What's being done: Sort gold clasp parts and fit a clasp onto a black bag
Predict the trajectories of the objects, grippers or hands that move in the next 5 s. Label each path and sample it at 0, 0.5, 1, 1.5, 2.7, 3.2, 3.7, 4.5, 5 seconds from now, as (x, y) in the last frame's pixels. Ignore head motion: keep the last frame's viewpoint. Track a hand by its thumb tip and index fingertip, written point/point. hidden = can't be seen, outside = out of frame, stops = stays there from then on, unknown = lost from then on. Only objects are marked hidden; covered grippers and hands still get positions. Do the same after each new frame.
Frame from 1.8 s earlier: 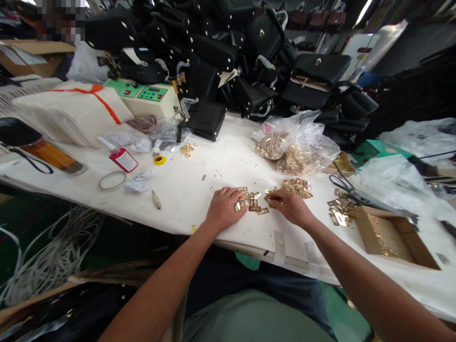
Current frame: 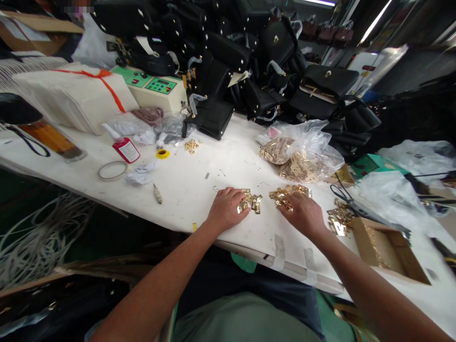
gold clasp plate: (257, 208) (255, 204) (285, 199) hidden hidden hidden hidden hidden hidden
bunch of gold clasp plates: (249, 200) (249, 200) (249, 200) (249, 200) (243, 198) (236, 201) (231, 198) (236, 191) (318, 127)
left hand: (248, 208)/(246, 197) (247, 209)/(244, 198) (247, 207)/(246, 197) (247, 208)/(247, 197) (241, 206)/(243, 191) (222, 188)/(225, 181) (223, 189)/(225, 182) (232, 188)/(227, 183) (233, 190)/(227, 186)
right hand: (279, 206)/(281, 203) (256, 210)/(257, 204) (281, 198)/(281, 194) (251, 204)/(252, 199) (253, 200)/(252, 198) (241, 205)/(247, 190) (227, 200)/(233, 196) (232, 192)/(236, 191) (310, 129)/(312, 137)

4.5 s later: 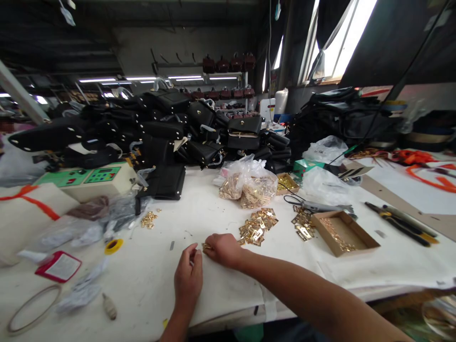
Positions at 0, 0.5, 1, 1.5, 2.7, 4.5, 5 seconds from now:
bunch of gold clasp plates: (207, 248) (247, 163) hidden hidden hidden hidden hidden
right hand: (203, 251)/(207, 247) (243, 166)/(248, 170) (234, 179)/(236, 173) (233, 161)/(237, 163) (249, 218)/(253, 217) unknown

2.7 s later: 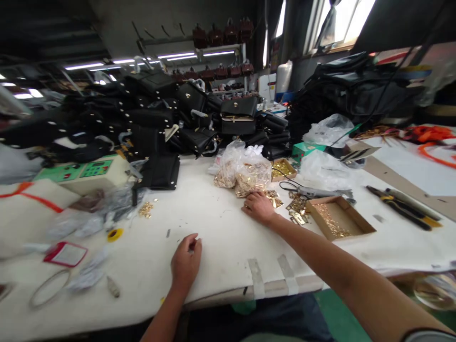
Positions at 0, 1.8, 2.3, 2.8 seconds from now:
left hand: (199, 241)/(196, 236) outside outside outside

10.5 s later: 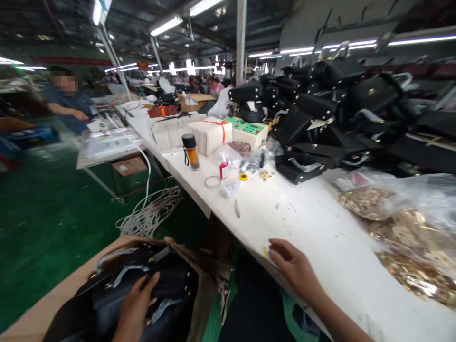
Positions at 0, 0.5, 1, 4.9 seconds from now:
black handbag: (158, 283) (215, 261) (328, 137) (295, 137)
black handbag: hidden hidden (135, 307) (340, 175)
right hand: (271, 253)/(270, 244) (242, 285)/(243, 251) (361, 149)/(356, 151) (221, 282)/(222, 234)

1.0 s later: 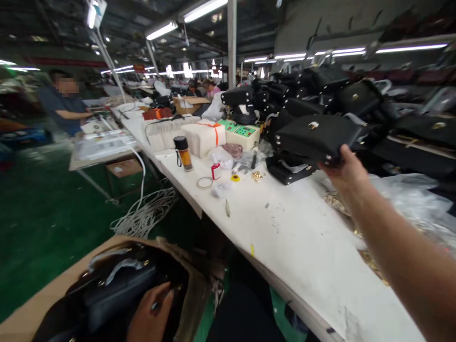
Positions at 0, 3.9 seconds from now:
black handbag: (317, 139) (286, 138)
black handbag: (125, 302) (319, 174)
right hand: (340, 150)/(338, 152) (207, 276)/(210, 231)

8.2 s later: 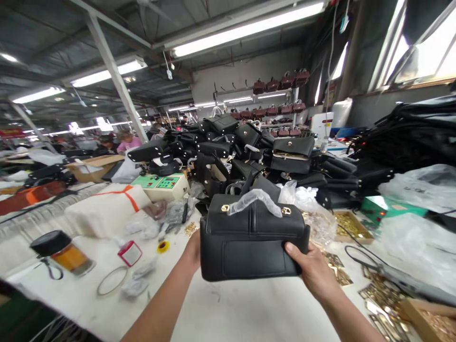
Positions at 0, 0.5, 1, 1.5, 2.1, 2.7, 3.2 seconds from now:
black handbag: (253, 239) outside outside outside outside outside outside
left hand: (211, 222)/(219, 225) (206, 316)/(206, 272) (246, 335)/(242, 313) outside/(268, 335) outside outside outside
right hand: (286, 246)/(281, 237) outside/(292, 341) outside (271, 333)/(264, 310) (284, 319)/(285, 329) outside outside

